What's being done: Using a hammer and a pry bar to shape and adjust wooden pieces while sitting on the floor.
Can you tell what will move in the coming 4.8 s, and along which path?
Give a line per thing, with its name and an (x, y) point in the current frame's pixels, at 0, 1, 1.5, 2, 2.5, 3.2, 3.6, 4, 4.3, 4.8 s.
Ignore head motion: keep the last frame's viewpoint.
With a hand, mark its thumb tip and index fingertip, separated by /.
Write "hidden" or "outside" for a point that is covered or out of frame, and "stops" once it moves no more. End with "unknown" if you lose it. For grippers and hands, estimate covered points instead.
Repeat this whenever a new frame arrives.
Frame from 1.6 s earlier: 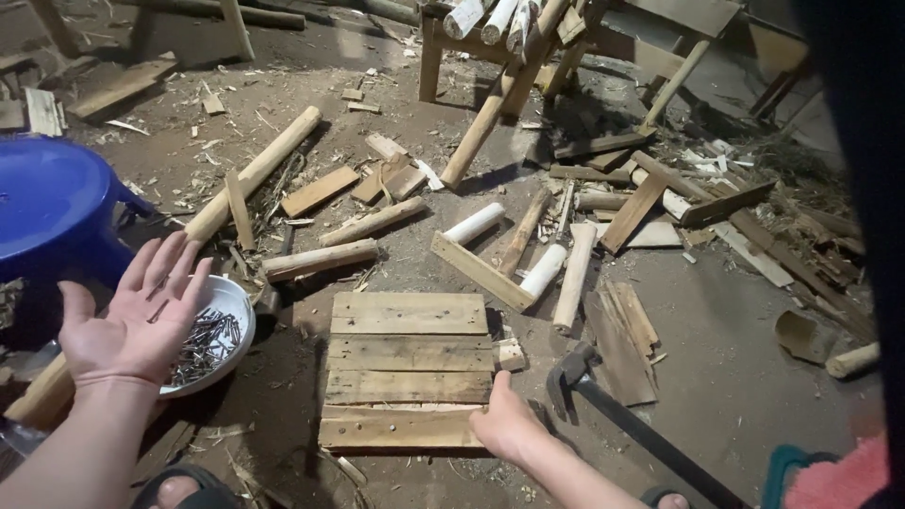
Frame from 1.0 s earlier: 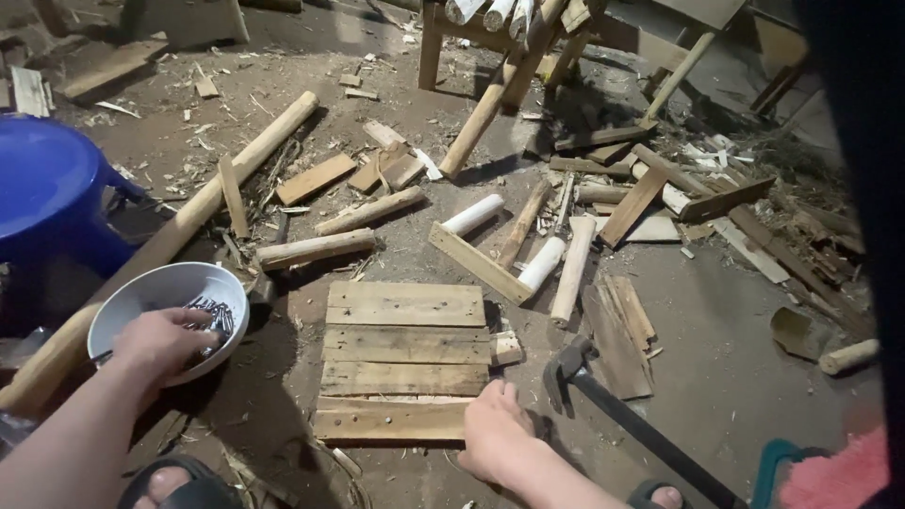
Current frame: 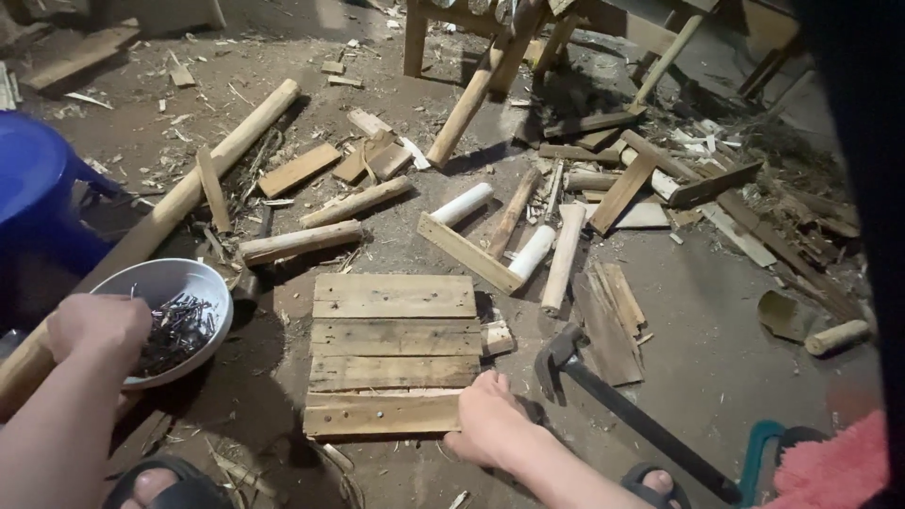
left hand: (135, 308)/(125, 320) (202, 322)/(172, 328) (162, 314)/(157, 313) (128, 344)/(90, 352) (180, 348)/(189, 342) (148, 290)/(160, 310) (148, 289)/(167, 294) (149, 299)/(170, 288) (139, 296)/(166, 293) (135, 297)/(152, 299)

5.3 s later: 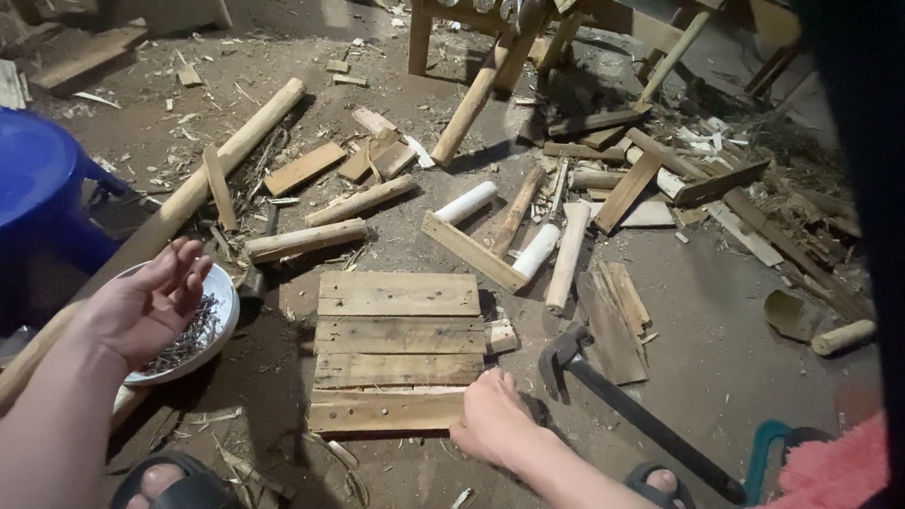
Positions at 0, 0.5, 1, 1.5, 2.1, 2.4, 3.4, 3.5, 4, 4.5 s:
slatted wooden panel: (397, 352) (397, 352) (397, 352) (398, 348) (402, 336) (401, 316) (400, 326) (397, 326) (381, 321) (373, 336)
small pale wood block: (501, 336) (501, 336) (501, 336) (501, 336) (501, 336) (501, 336) (500, 332) (498, 331) (485, 337) (480, 352)
thin metal nail: (178, 252) (218, 236) (239, 253) (322, 287) (310, 321) (293, 314) (336, 343) (331, 344) (306, 329) (301, 341)
left hand: (164, 253)/(184, 242) (203, 239)/(233, 219) (226, 252)/(248, 232) (310, 286)/(323, 285) (306, 324)/(314, 324) (286, 323)/(296, 320) (329, 344)/(340, 346) (326, 340)/(337, 348) (301, 330)/(315, 327) (293, 344)/(308, 341)
right hand: (469, 424)/(484, 407) (469, 425)/(482, 421) (473, 421)/(484, 408) (492, 394)/(476, 392) (484, 364)/(477, 367) (493, 326)/(483, 325) (485, 362)/(510, 325) (486, 358)/(508, 323) (491, 331)/(485, 328) (491, 348)/(489, 340)

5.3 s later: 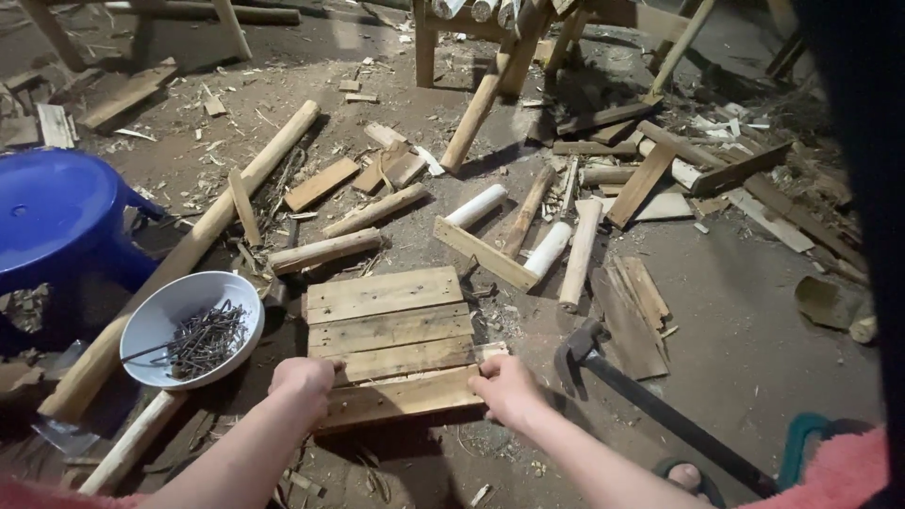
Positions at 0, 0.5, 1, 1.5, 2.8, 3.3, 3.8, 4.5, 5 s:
thin metal nail: (339, 366) (374, 319) (411, 321) (407, 314) (393, 323) (411, 283) (425, 288) (479, 347) (480, 346)
left hand: (313, 366)/(313, 383) (376, 325)/(380, 322) (414, 321)/(419, 319) (401, 313)/(414, 316) (389, 320)/(398, 327) (400, 289)/(416, 274) (419, 292)/(428, 279) (472, 352)/(467, 350) (476, 352)/(463, 354)
right hand: (473, 385)/(478, 378) (468, 395)/(474, 344) (474, 395)/(478, 342) (473, 411)/(471, 342) (495, 404)/(474, 351) (488, 403)/(473, 349) (489, 407)/(475, 344) (499, 419)/(493, 352) (503, 414)/(493, 351)

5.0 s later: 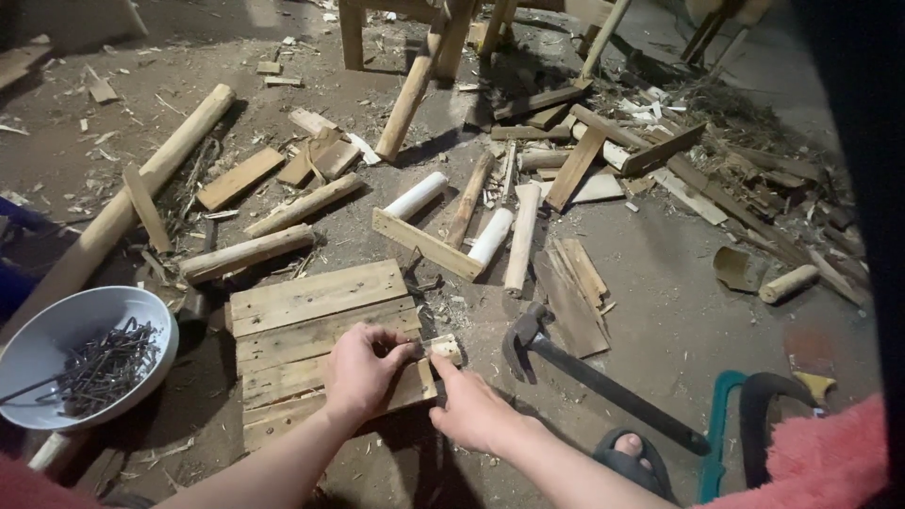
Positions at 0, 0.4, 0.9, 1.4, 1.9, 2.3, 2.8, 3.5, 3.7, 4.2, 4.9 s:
black claw hammer: (594, 380) (594, 380) (594, 380) (592, 369) (558, 349) (499, 359) (465, 358) (463, 360) stops
thin metal nail: (420, 345) (412, 343) (416, 347) (414, 347) (411, 348) (408, 349) (397, 352) stops
right hand: (446, 414)/(434, 349) (440, 399)/(417, 334) (486, 355)/(480, 310) (557, 371)/(558, 348) (499, 339)/(505, 342) (452, 349)/(458, 354) (430, 347)/(436, 358) (431, 346)/(441, 360) (425, 348)/(437, 364) (425, 348)/(439, 352) (419, 342)/(427, 351)

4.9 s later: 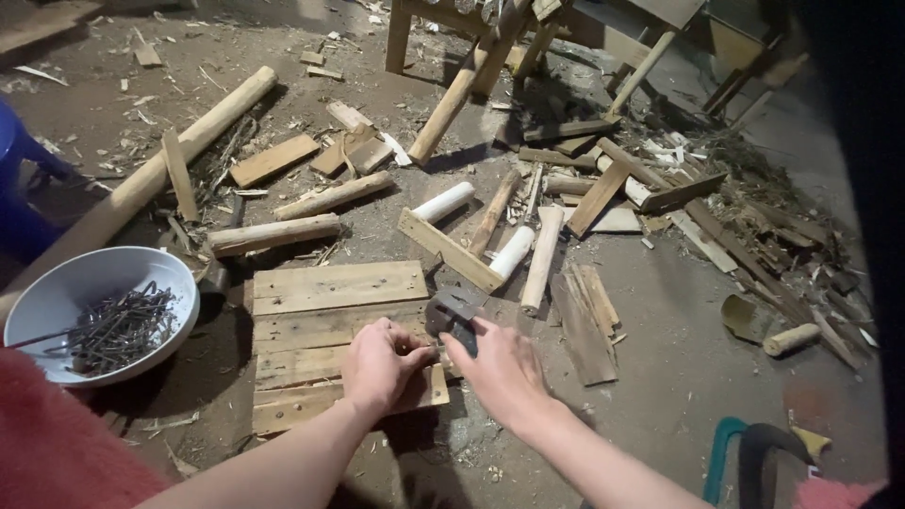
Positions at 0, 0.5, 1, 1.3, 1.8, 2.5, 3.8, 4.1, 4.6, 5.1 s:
black claw hammer: (495, 359) (485, 360) (489, 355) (493, 358) (487, 351) (487, 341) (493, 356) (514, 362) (531, 377) (533, 390)
left hand: (432, 355)/(419, 364) (426, 358)/(418, 359) (416, 362)/(400, 352) (403, 353)/(356, 325) (394, 348)/(299, 303) (387, 358)/(272, 308) (385, 361)/(274, 308) (392, 361)/(358, 317) (446, 356)/(438, 348) (441, 356)/(440, 348)
right hand: (452, 339)/(457, 348) (446, 343)/(452, 347) (446, 333)/(454, 340) (447, 333)/(456, 332) (445, 336)/(455, 318) (441, 321)/(453, 333) (447, 341)/(458, 338) (471, 350)/(481, 347) (489, 361)/(497, 367) (488, 379)/(499, 377)

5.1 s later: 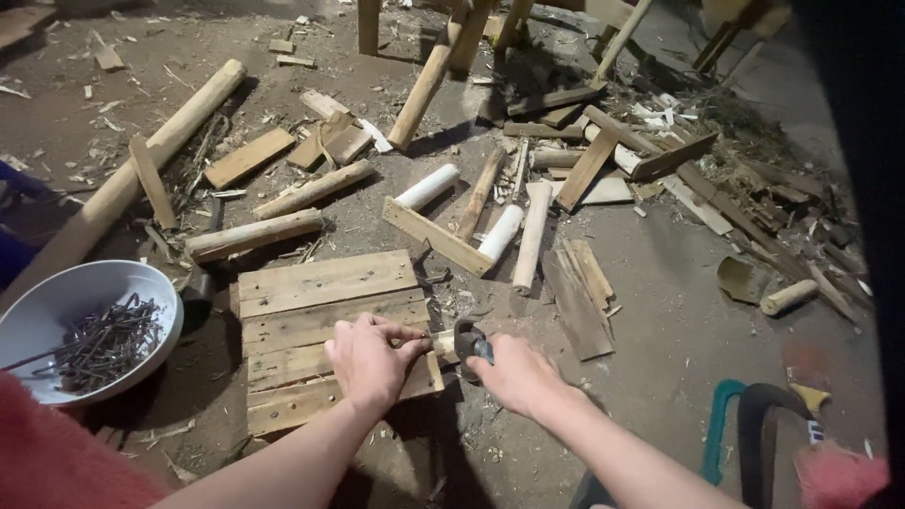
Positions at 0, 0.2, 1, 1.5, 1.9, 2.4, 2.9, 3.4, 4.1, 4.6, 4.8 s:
black claw hammer: (516, 376) (518, 378) (509, 371) (480, 342) (472, 343) (479, 337) (474, 341) (474, 326) (471, 355) (478, 359) (481, 334)
left hand: (423, 347)/(422, 339) (429, 349)/(423, 345) (422, 371)/(346, 296) (415, 375)/(343, 295) (419, 374)/(344, 298) (419, 372)/(344, 297) (417, 373)/(346, 292) stops
right hand: (472, 367)/(485, 364) (477, 367)/(486, 373) (462, 361)/(483, 359) (437, 334)/(443, 349) (430, 332)/(425, 314) (436, 330)/(450, 342) (421, 329)/(439, 349) (429, 310)/(437, 323) (438, 331)/(450, 305) (435, 351)/(449, 339) (442, 314)/(449, 321)

